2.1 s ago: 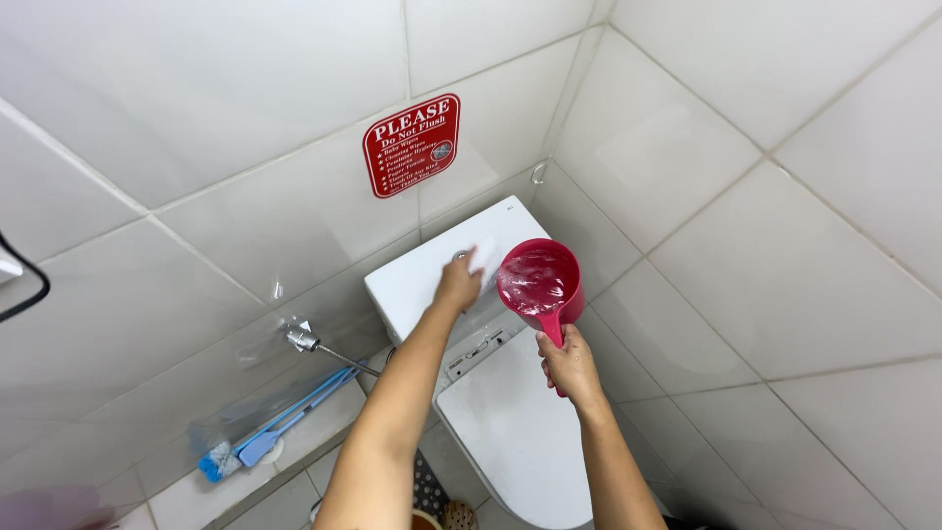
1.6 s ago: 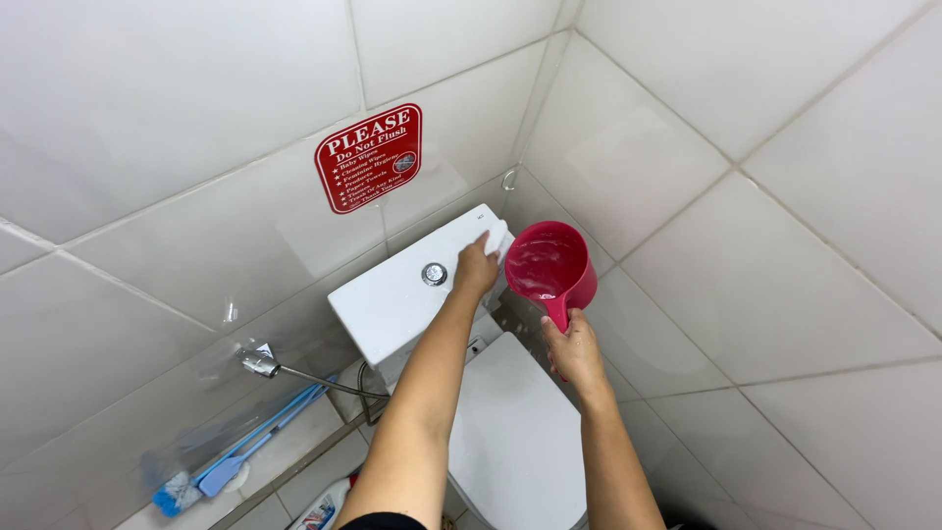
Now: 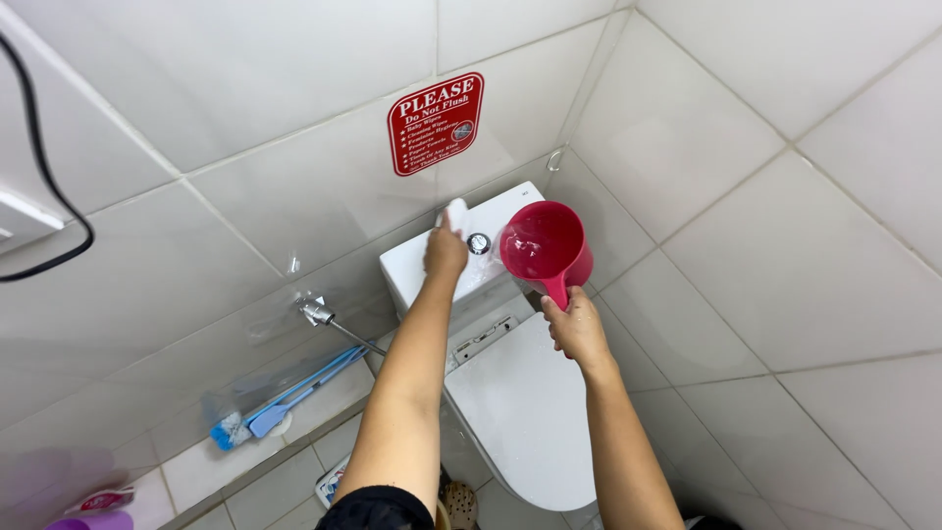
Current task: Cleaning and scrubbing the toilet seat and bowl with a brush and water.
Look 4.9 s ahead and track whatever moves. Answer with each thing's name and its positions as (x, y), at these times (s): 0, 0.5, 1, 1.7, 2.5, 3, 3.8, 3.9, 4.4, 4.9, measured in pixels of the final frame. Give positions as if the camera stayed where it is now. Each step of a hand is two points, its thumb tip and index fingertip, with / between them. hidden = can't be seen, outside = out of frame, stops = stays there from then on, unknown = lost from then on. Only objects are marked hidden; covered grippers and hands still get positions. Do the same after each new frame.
red plastic water dipper: (546, 247) (522, 304) (487, 420) (496, 465) (426, 392) (458, 382) (499, 393) (498, 382) (547, 337) (563, 317)
white hand scrub brush: (455, 216) (436, 279) (411, 310) (422, 352) (404, 331) (401, 322) (440, 335) (450, 323) (492, 304) (488, 307)
left hand: (457, 233)/(445, 211) (431, 287)/(425, 259) (405, 321)/(403, 292) (419, 375)/(420, 353) (404, 342)/(403, 331) (400, 331)/(400, 321) (442, 351)/(437, 350) (456, 343)/(454, 336) (492, 321)/(489, 320) (494, 319)/(491, 316)
right hand: (544, 299)/(554, 301) (510, 353)/(519, 357) (467, 466)/(473, 471) (477, 524)/(484, 521) (399, 438)/(407, 442) (430, 432)/(438, 432) (474, 437)/(479, 435) (470, 425)/(475, 423) (516, 370)/(525, 366) (539, 357)/(546, 354)

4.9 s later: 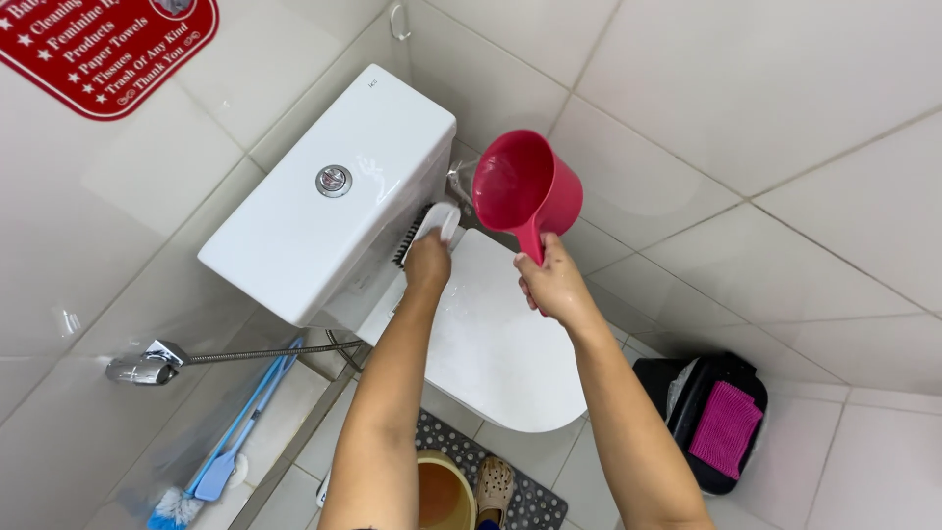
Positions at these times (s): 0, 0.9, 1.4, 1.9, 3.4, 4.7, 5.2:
red plastic water dipper: (525, 185) (516, 208) (523, 275) (564, 355) (629, 400) (650, 356) (557, 325)
white hand scrub brush: (433, 228) (445, 313) (425, 312) (439, 324) (554, 385) (580, 338) (495, 331)
left hand: (446, 239)/(441, 237) (444, 326)/(436, 312) (434, 329)/(423, 307) (444, 343)/(436, 316) (552, 399)/(560, 376) (581, 348)/(589, 325) (500, 338)/(503, 315)
right hand: (519, 253)/(525, 245) (502, 270)/(510, 262) (521, 326)/(524, 326) (544, 417)/(551, 412) (598, 456)/(604, 452) (618, 408)/(624, 404) (535, 381)/(541, 377)

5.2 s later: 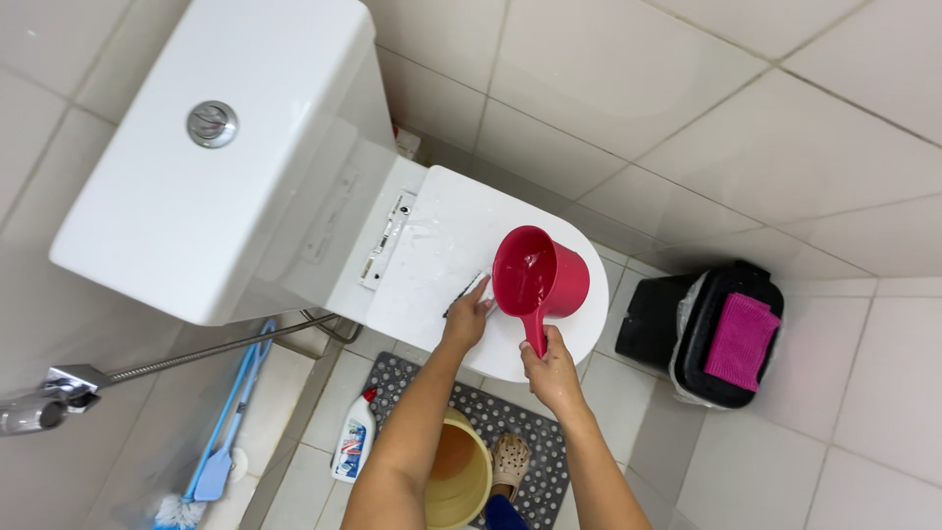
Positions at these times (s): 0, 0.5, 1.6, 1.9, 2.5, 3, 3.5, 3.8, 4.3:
red plastic water dipper: (537, 275) (517, 226) (436, 217) (445, 191) (441, 230) (548, 289) (632, 323) (618, 303) (547, 251)
white hand scrub brush: (475, 291) (471, 250) (389, 236) (412, 173) (366, 273) (499, 325) (547, 326) (484, 253) (486, 241)
left hand: (482, 298)/(481, 273) (479, 258)/(474, 236) (384, 248)/(375, 234) (407, 192)/(397, 171) (362, 285)/(352, 266) (491, 331)/(491, 306) (550, 341)/(548, 318) (481, 267)/(477, 251) (482, 252)/(479, 230)
right hand: (522, 342)/(530, 335) (498, 292)/(506, 288) (427, 279)/(438, 269) (434, 262)/(445, 255) (430, 302)/(442, 290) (527, 353)/(538, 345) (606, 379)/(610, 377) (591, 364)/(595, 360) (523, 317)/(529, 314)

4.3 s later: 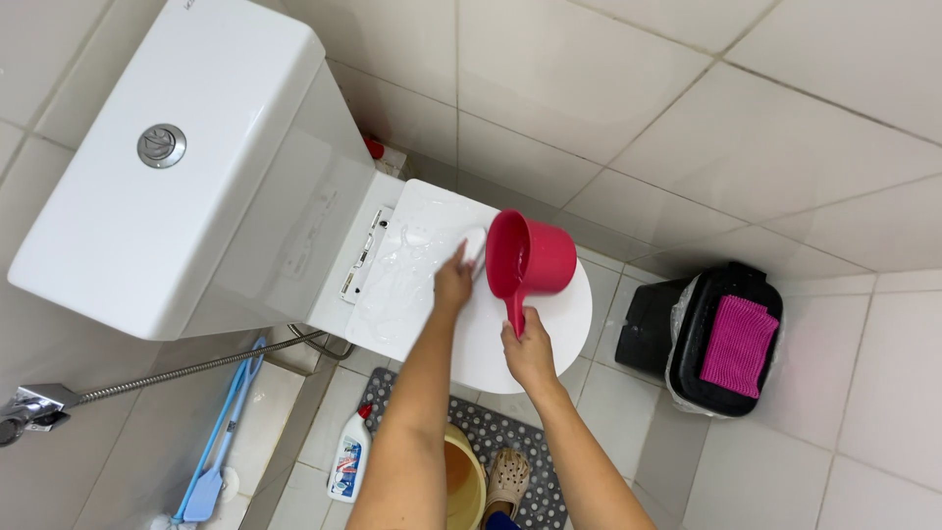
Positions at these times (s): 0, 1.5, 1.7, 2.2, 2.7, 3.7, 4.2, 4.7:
red plastic water dipper: (527, 258) (610, 338) (615, 338) (624, 347) (638, 287) (327, 172) (297, 314) (294, 511)
white hand scrub brush: (471, 250) (362, 286) (403, 319) (444, 332) (396, 338) (17, 357) outside outside
white toilet lid: (471, 287) (471, 287) (471, 287) (482, 272) (459, 257) (314, 166) (373, 152) (373, 152)
left hand: (468, 261)/(464, 239) (365, 296)/(352, 278) (408, 330)/(395, 312) (451, 350)/(446, 327) (404, 369)/(393, 333) (70, 375)/(45, 323) (111, 526)/(71, 473) outside
right hand: (505, 325)/(511, 321) (556, 345)/(569, 349) (560, 346)/(574, 350) (578, 352)/(591, 352) (545, 341)/(572, 329) (243, 253)/(285, 241) (266, 420)/(295, 368) outside

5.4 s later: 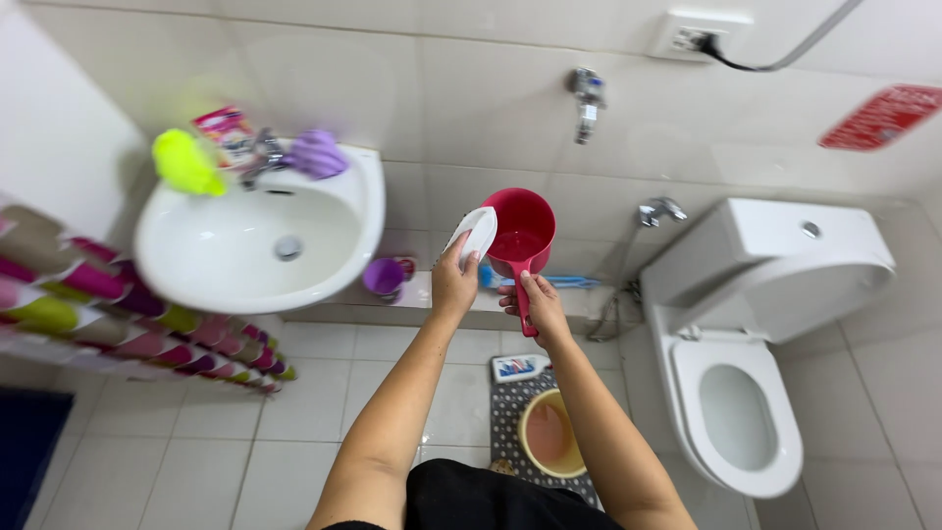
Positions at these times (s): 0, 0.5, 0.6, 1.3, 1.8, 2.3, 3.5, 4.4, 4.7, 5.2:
red plastic water dipper: (518, 234) (341, 222) (328, 225) (323, 237) (336, 235) stops
white hand scrub brush: (473, 236) (211, 249) (196, 254) (228, 241) (216, 218) stops
chrome sink faucet lever: (271, 144) (271, 144) (271, 144) (271, 144) (248, 150) (276, 124) (181, 79) stops
left hand: (475, 253)/(467, 231) (250, 261)/(238, 247) (238, 263)/(226, 248) (261, 249)/(258, 235) (286, 223)/(294, 217) (320, 203)/(326, 202) (326, 204)/(335, 209) (303, 212)/(308, 213) (303, 206)/(304, 210) (337, 229)/(341, 223)
right hand: (526, 273)/(515, 278) (337, 256)/(336, 266) (328, 253)/(327, 264) (348, 237)/(355, 247) (276, 176)/(263, 167) (340, 175)/(332, 163) (346, 205)/(345, 213) (334, 215)/(322, 217) (340, 226)/(335, 225) (352, 213)/(348, 217)

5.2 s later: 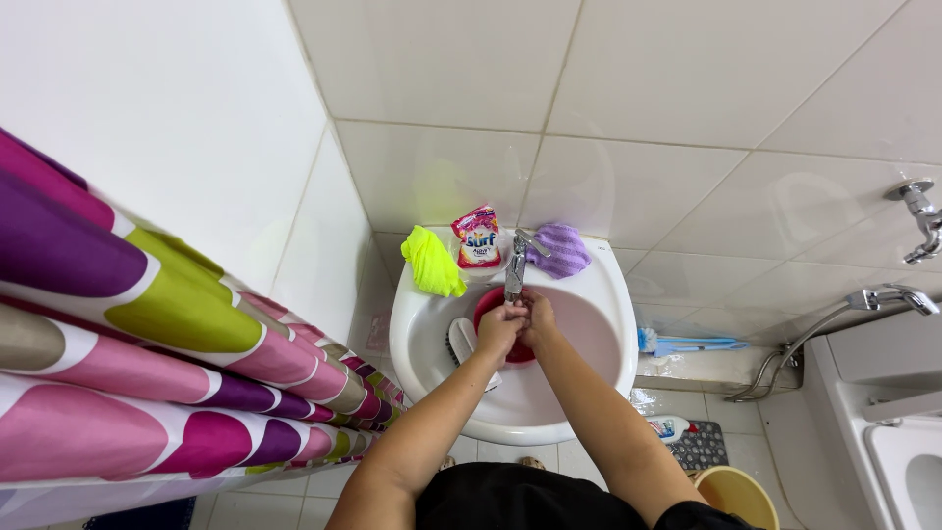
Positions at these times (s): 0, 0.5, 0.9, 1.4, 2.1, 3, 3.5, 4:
red plastic water dipper: (505, 321) (505, 321) (505, 321) (530, 314) (529, 311) (526, 306) (525, 308) (518, 312)
left hand: (524, 316)/(525, 307) (516, 287)/(523, 293) (519, 290)/(523, 288) (508, 295)/(508, 284) (506, 308)/(509, 288) (504, 307)/(506, 287) (501, 300)/(506, 286) (483, 323)/(471, 311)
right hand: (524, 290)/(523, 295) (521, 293)/(509, 294) (514, 298)/(510, 292) (541, 297)/(539, 290) (552, 298)/(546, 282) (544, 297)/(537, 282) (540, 299)/(533, 289) (538, 280)/(531, 273)

